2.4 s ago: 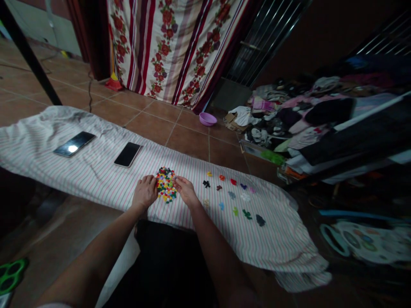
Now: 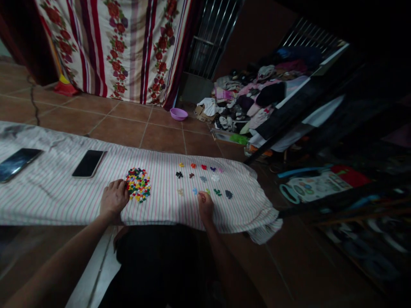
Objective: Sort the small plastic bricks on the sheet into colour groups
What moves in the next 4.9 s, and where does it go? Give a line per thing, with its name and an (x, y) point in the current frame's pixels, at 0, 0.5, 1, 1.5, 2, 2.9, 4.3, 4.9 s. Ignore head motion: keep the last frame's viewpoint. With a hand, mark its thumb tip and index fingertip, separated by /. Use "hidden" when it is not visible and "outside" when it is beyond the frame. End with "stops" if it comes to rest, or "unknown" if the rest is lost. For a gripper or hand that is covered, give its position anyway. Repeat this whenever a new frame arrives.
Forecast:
small dark grey brick: (199, 194) (196, 195) (199, 193) (232, 200) (230, 197) hidden hidden hidden
right hand: (199, 194)/(198, 192) (197, 196)/(195, 194) (201, 197)/(198, 194) (233, 202)/(232, 198) (232, 201)/(231, 197) (232, 201)/(232, 196) (147, 172)/(142, 173) (146, 172)/(144, 171)

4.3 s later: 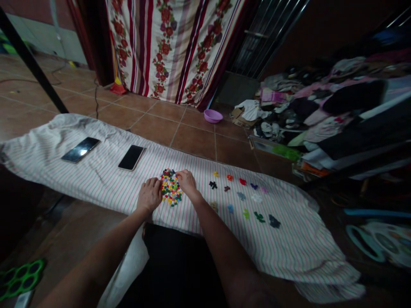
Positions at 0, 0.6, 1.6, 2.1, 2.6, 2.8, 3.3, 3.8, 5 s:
small dark grey brick: hidden (178, 173) (188, 184) (236, 206) (265, 220) (276, 226) (275, 223) hidden hidden
right hand: (180, 176)/(175, 175) (179, 176)/(177, 174) (190, 186)/(189, 183) (238, 209)/(235, 205) unknown

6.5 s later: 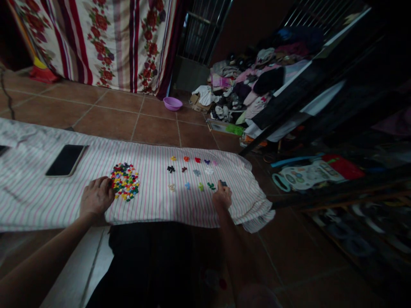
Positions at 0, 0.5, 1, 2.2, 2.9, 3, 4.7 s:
small black brick: hidden hidden hidden (133, 176) (138, 174) (140, 174) (172, 170)
right hand: (220, 193)/(218, 182) (223, 191)/(223, 184) (200, 179)/(202, 173) (137, 179)/(134, 178) (140, 173)/(142, 173) (142, 173)/(144, 173) (174, 172)/(172, 172)

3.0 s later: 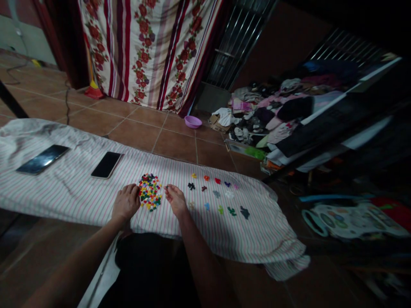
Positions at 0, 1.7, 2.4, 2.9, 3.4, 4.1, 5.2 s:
small black brick: (165, 187) (193, 188) hidden hidden hidden hidden hidden
right hand: (168, 187)/(168, 187) (195, 190)/(192, 189) unknown

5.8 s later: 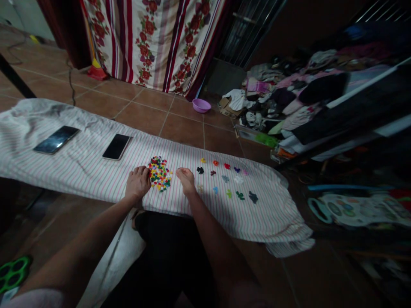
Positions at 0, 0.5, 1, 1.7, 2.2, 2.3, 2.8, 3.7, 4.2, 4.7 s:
small yellow brick: (191, 170) (203, 169) (202, 164) (202, 163) hidden hidden hidden hidden hidden hidden

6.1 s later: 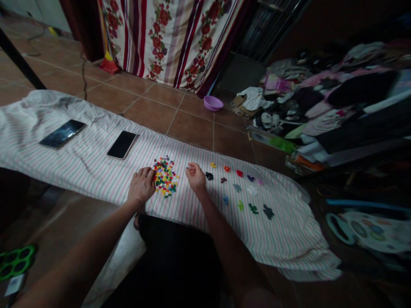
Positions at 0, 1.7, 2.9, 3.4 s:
right hand: (188, 169)/(188, 165) (213, 167)/(210, 162) unknown

